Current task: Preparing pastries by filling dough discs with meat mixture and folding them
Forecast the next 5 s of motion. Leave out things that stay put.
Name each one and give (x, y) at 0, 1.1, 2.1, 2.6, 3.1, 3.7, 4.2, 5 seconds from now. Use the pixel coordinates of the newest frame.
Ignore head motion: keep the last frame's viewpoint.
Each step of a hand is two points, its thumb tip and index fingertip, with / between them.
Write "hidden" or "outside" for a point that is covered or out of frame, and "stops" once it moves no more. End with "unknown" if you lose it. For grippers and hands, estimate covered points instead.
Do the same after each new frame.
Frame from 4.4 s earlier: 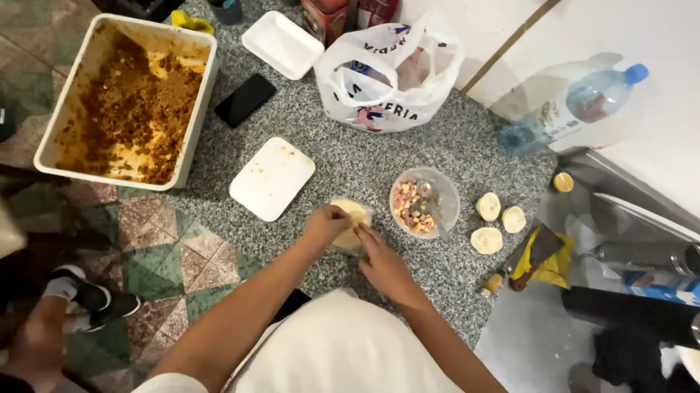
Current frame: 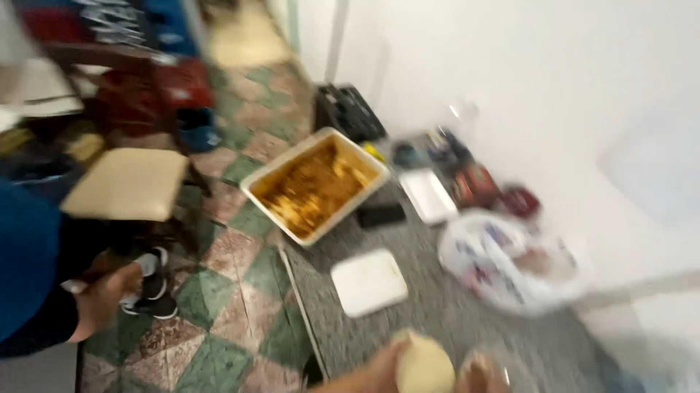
dough disc (pastry): (424, 367) (449, 374) (454, 374) (450, 374) (474, 363) (514, 374) (461, 352) (469, 365)
metal spoon: hidden (508, 390) outside outside outside outside outside outside
left hand: (415, 339)/(440, 343) (446, 347)/(456, 362) (449, 349)/(459, 362) (446, 349)/(456, 362) (466, 333)/(474, 345) (510, 346)/(527, 365) (453, 326)/(468, 339) (467, 339)/(477, 356)
right hand: (484, 356)/(481, 366) outside outside outside outside outside outside outside

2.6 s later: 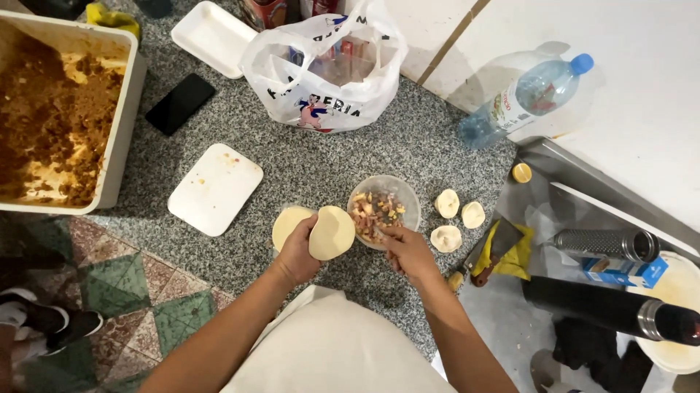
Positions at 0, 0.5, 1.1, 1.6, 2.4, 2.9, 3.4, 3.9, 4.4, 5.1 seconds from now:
dough disc (pastry): (331, 233) (344, 211) (375, 201) (330, 209) (341, 215) (345, 211) (368, 207) (363, 207) (363, 213) (365, 212)
metal spoon: (382, 223) (398, 220) (387, 214) (394, 220) (374, 234) (396, 231) (380, 222) (404, 230) hidden hidden
left hand: (316, 215)/(333, 218) (322, 192)/(339, 195) (361, 181)/(383, 186) (310, 192)/(331, 193) (328, 195)/(345, 202) (326, 189)/(347, 197) (351, 184)/(374, 192) (348, 185)/(369, 184) (348, 190)/(374, 192) (350, 191)/(376, 197)
right hand: (387, 238)/(386, 232) (408, 239)/(404, 229) (399, 237)/(395, 220) (403, 237)/(397, 223) (387, 252)/(385, 244) (406, 249)/(402, 238) (384, 241)/(383, 222) (408, 243)/(413, 232) (387, 217)/(388, 213) (392, 211)/(393, 203)

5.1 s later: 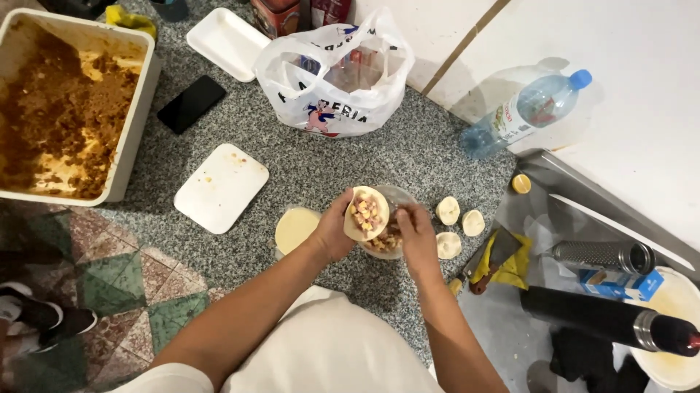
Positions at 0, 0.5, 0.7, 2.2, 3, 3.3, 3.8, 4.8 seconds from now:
dough disc (pastry): (366, 213) (380, 213) (383, 211) (393, 217) (388, 222) (387, 223) (387, 225) (386, 245)
left hand: (352, 191)/(377, 198) (388, 211)/(380, 193) (395, 230)/(384, 193) (384, 210)/(398, 205) (384, 216)/(394, 210) (387, 217)/(394, 209) (384, 216)/(387, 212) (386, 226)/(386, 225)
right hand: (393, 211)/(394, 204) (401, 210)/(399, 215) (401, 212)/(399, 216) (406, 216)/(407, 210) (398, 222)/(397, 218) (400, 221)/(395, 226) (396, 222)/(393, 218) (396, 227)/(390, 234)

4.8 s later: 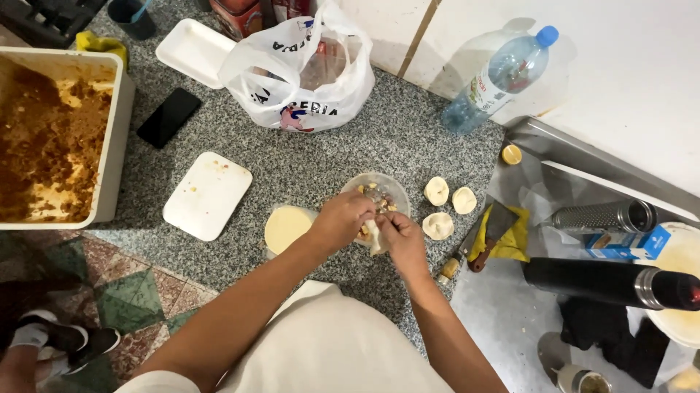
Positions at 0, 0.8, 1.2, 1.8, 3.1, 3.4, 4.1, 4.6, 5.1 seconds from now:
dough disc (pastry): (374, 235) (376, 233) (388, 228) (365, 242) (360, 264) (374, 266) (397, 266) (414, 253) (420, 258)
metal spoon: hidden hidden hidden hidden (394, 228) (394, 228) (394, 228) (394, 228) (378, 188)
clear plastic bowl of diced filling: (375, 207) (375, 207) (375, 207) (375, 207) (375, 207) (375, 207) (375, 207) (372, 208) (368, 193)
left hand: (374, 216)/(373, 214) (378, 208)/(383, 208) (379, 236)/(382, 215) (359, 233)/(353, 225) (353, 256)/(357, 251) (362, 264)/(372, 251) (387, 265)/(392, 257) (343, 209)/(339, 195) (336, 194)/(336, 181)
right hand: (381, 215)/(376, 223) (384, 213)/(380, 220) (408, 216)/(406, 215) (378, 239)/(376, 228) (370, 263)/(370, 258) (388, 267)/(385, 268) (405, 274)/(413, 273) (432, 245)/(435, 233) (387, 215)/(383, 200)

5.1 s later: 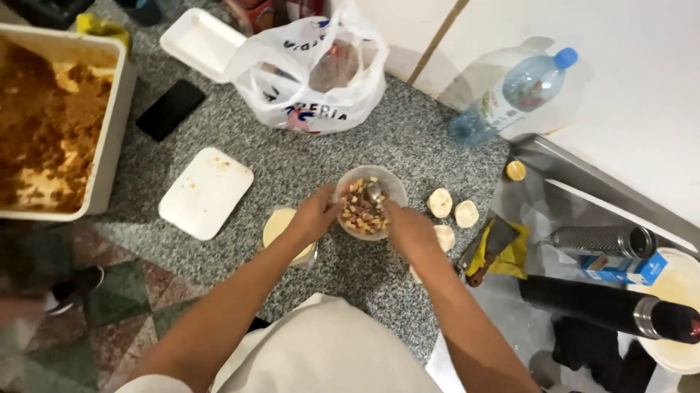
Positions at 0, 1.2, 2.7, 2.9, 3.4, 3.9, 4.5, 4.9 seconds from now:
dough disc (pastry): (279, 228) (279, 228) (315, 243) (300, 261) (337, 255) (459, 237) (425, 268) (334, 241)
metal spoon: (380, 198) (383, 205) hidden (375, 214) stops
clear plastic bowl of diced filling: (370, 202) (358, 211) stops
left hand: (337, 202)/(338, 188) (316, 208)/(320, 193) (286, 253)/(292, 239) (274, 248)/(275, 245) (332, 265)/(340, 251) (313, 90)/(340, 41) (335, 115)/(350, 110) (313, 209)/(335, 221)
right hand: (387, 226)/(384, 210) (392, 221)/(384, 209) (316, 271)/(313, 246) (308, 260)/(309, 246) (352, 250)/(342, 238) (477, 248)/(483, 231) (440, 272)/(440, 254) (391, 231)/(402, 212)

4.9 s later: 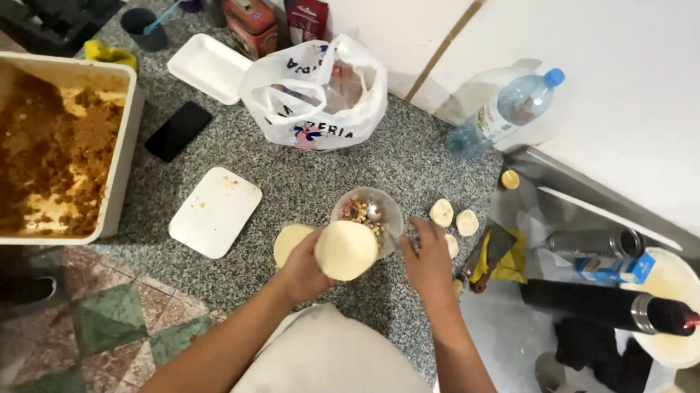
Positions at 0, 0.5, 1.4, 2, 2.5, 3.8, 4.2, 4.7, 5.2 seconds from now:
dough disc (pastry): (347, 250) (316, 235) (321, 237) (340, 216) (367, 208) (323, 221) (324, 222) (332, 215) (337, 212)
metal spoon: (385, 226) (388, 207) (363, 232) (395, 232) (376, 219) (374, 222) (365, 239) (367, 240) (388, 231)
left hand: (327, 219)/(349, 230) (302, 223)/(317, 223) (304, 225)/(320, 225) (314, 203)/(333, 203) (348, 192)/(371, 194) (302, 204)/(326, 201) (305, 206)/(324, 205) (313, 199)/(333, 200) (315, 195)/(337, 198)
right hand: (401, 238)/(410, 219) (405, 222)/(399, 216) (379, 248)/(375, 241) (405, 245)/(403, 235) (391, 248)/(387, 229) (391, 242)/(379, 235) (381, 254)/(374, 243) (384, 257)/(379, 244) (402, 252)/(397, 237)

